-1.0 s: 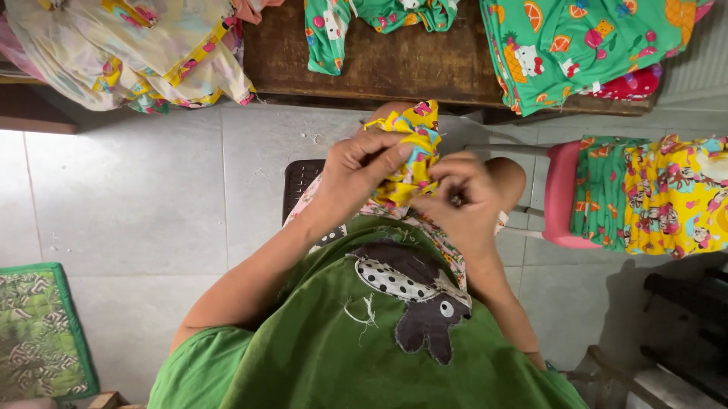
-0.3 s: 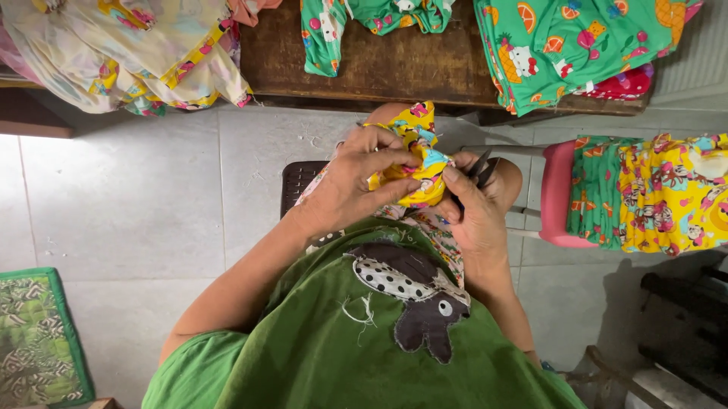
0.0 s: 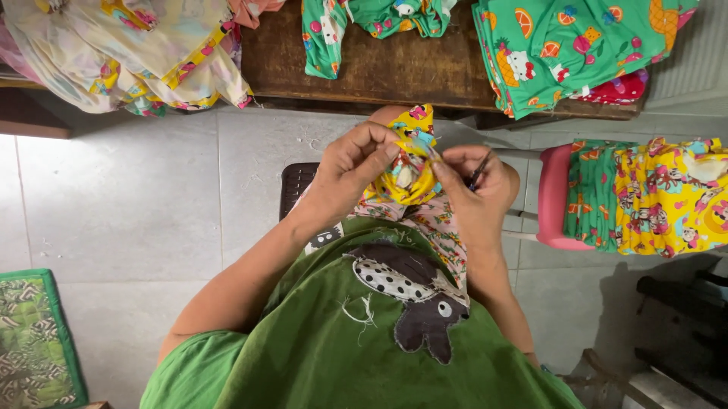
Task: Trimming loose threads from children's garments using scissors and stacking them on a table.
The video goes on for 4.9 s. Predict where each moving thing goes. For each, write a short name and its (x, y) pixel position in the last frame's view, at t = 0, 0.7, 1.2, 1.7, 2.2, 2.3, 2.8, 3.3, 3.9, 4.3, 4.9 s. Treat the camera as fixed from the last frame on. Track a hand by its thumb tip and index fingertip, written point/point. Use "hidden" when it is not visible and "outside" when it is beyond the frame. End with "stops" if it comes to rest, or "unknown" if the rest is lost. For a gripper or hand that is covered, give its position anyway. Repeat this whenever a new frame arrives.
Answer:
small black thread snips: (478, 174) (482, 178) (478, 183) (472, 176) (452, 186) (451, 197) (467, 180) (472, 178) (466, 190) (448, 199) (448, 195)
left hand: (394, 147)/(400, 144) (421, 192)/(424, 165) (382, 161)/(406, 140) (381, 171)/(388, 123) (391, 155)/(409, 135) (399, 159)/(420, 139) (400, 178)/(406, 163) (405, 172)/(408, 179) (414, 160)/(418, 169) (410, 156)/(407, 174) (402, 150)/(407, 159)
right hand: (434, 163)/(447, 157) (448, 179)/(448, 171) (429, 187)/(436, 168) (436, 172)/(434, 178) (417, 182)/(441, 149) (413, 184)/(426, 152) (436, 170)/(430, 174) (438, 167)/(438, 171) (426, 174)/(431, 170) (413, 181)/(419, 168) (455, 171)/(431, 157)

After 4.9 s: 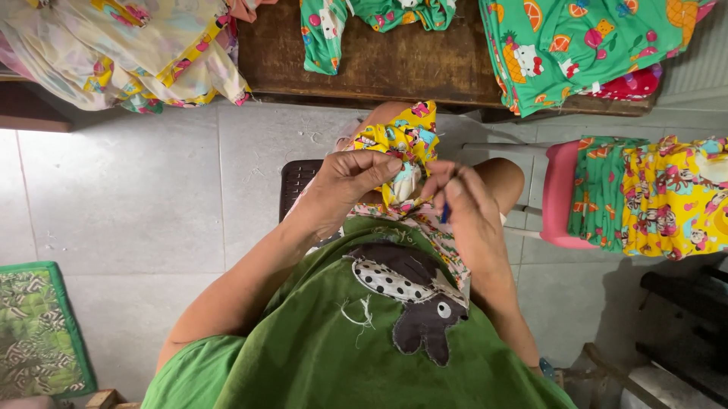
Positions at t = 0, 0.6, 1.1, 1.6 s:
small black thread snips: (447, 207) (425, 192) (424, 193) (448, 195)
left hand: (399, 161)/(404, 170) (406, 173)/(413, 174) (403, 173)/(409, 176) (407, 181)/(416, 184)
right hand: (455, 183)/(430, 167) (418, 201)/(412, 208) (416, 202)/(412, 210) (418, 198)/(427, 159)

